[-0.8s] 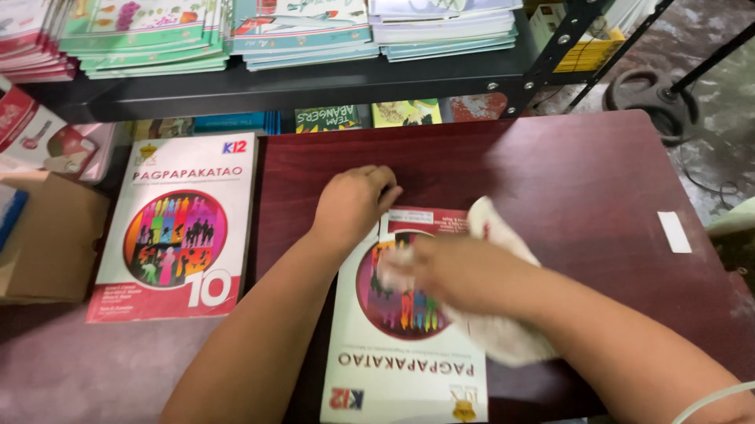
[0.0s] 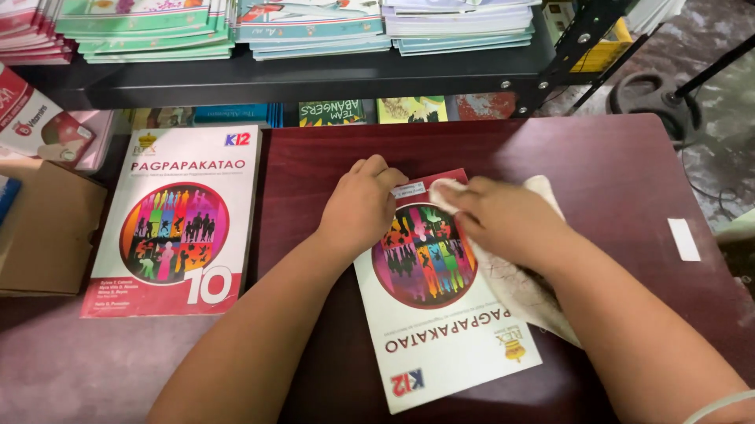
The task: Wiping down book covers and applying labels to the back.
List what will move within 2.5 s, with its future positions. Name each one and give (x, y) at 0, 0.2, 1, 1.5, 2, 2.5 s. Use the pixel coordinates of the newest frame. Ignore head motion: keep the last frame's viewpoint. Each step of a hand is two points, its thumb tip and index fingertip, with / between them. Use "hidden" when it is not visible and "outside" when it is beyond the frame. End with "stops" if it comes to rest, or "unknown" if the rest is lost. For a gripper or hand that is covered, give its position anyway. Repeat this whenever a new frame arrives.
white wiping cloth with red print: (519, 273) (511, 225) (524, 222) (519, 224) (533, 221) (541, 218)
right hand: (457, 224)/(436, 200) (438, 249)/(419, 231) (435, 226)/(420, 204) (430, 238)/(410, 214) (435, 215)/(432, 201) (451, 203)/(449, 178)

